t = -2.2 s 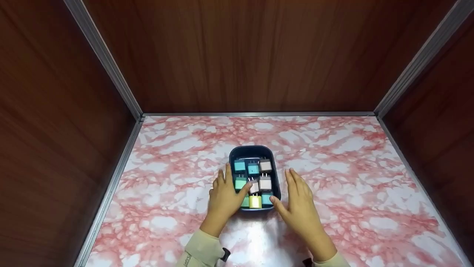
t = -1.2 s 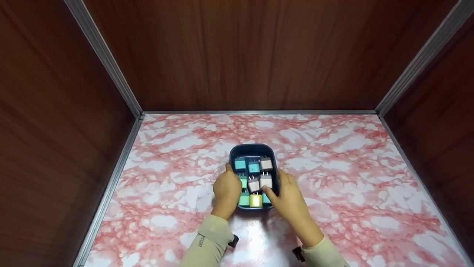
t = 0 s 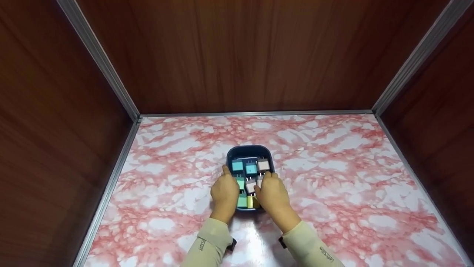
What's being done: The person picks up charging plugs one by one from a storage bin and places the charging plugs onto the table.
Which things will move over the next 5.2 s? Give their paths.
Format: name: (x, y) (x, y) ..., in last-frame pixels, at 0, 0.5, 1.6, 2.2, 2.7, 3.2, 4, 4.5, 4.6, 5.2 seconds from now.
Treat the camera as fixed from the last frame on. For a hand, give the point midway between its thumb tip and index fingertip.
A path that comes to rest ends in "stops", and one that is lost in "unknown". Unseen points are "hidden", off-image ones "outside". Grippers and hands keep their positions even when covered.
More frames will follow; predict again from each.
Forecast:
pale pink charging plug: (261, 181) hidden hidden (257, 182) (261, 178) (267, 174) (278, 168) (282, 165) stops
right hand: (265, 180) (264, 179) (262, 179) (261, 180) (264, 175) (269, 171) (281, 165) (286, 162) stops

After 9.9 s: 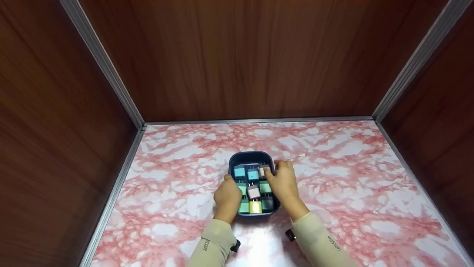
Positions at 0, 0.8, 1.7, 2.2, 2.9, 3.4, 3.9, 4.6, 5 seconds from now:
right hand: (274, 163) (261, 172) (257, 184) stops

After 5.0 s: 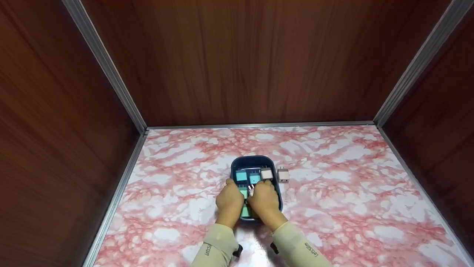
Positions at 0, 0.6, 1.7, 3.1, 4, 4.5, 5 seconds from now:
pale pink charging plug: (251, 191) (253, 190) (260, 189) (274, 184) (282, 186) (286, 186) (287, 187)
right hand: (259, 190) (260, 187) (263, 187) (278, 182) (286, 182) (290, 182) (292, 184)

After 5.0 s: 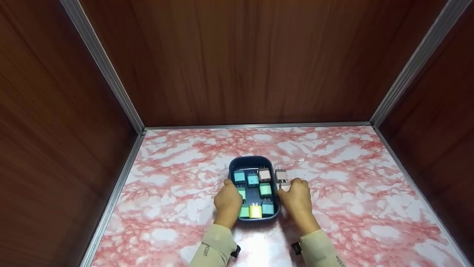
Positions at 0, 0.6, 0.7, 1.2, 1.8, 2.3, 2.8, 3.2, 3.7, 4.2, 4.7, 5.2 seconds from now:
right hand: (290, 184) (290, 185) (290, 185) (289, 185) (286, 186) (286, 186) (286, 186) (286, 186) (290, 181) (288, 176) (281, 172) (270, 174)

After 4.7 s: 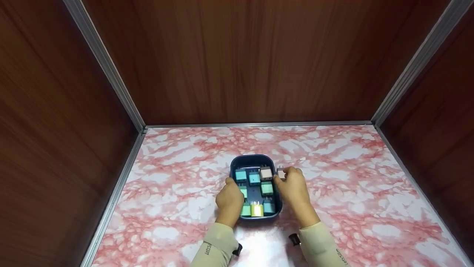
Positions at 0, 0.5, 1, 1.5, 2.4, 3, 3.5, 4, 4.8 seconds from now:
right hand: (283, 171) (271, 172) (260, 177) (255, 180) (251, 185) stops

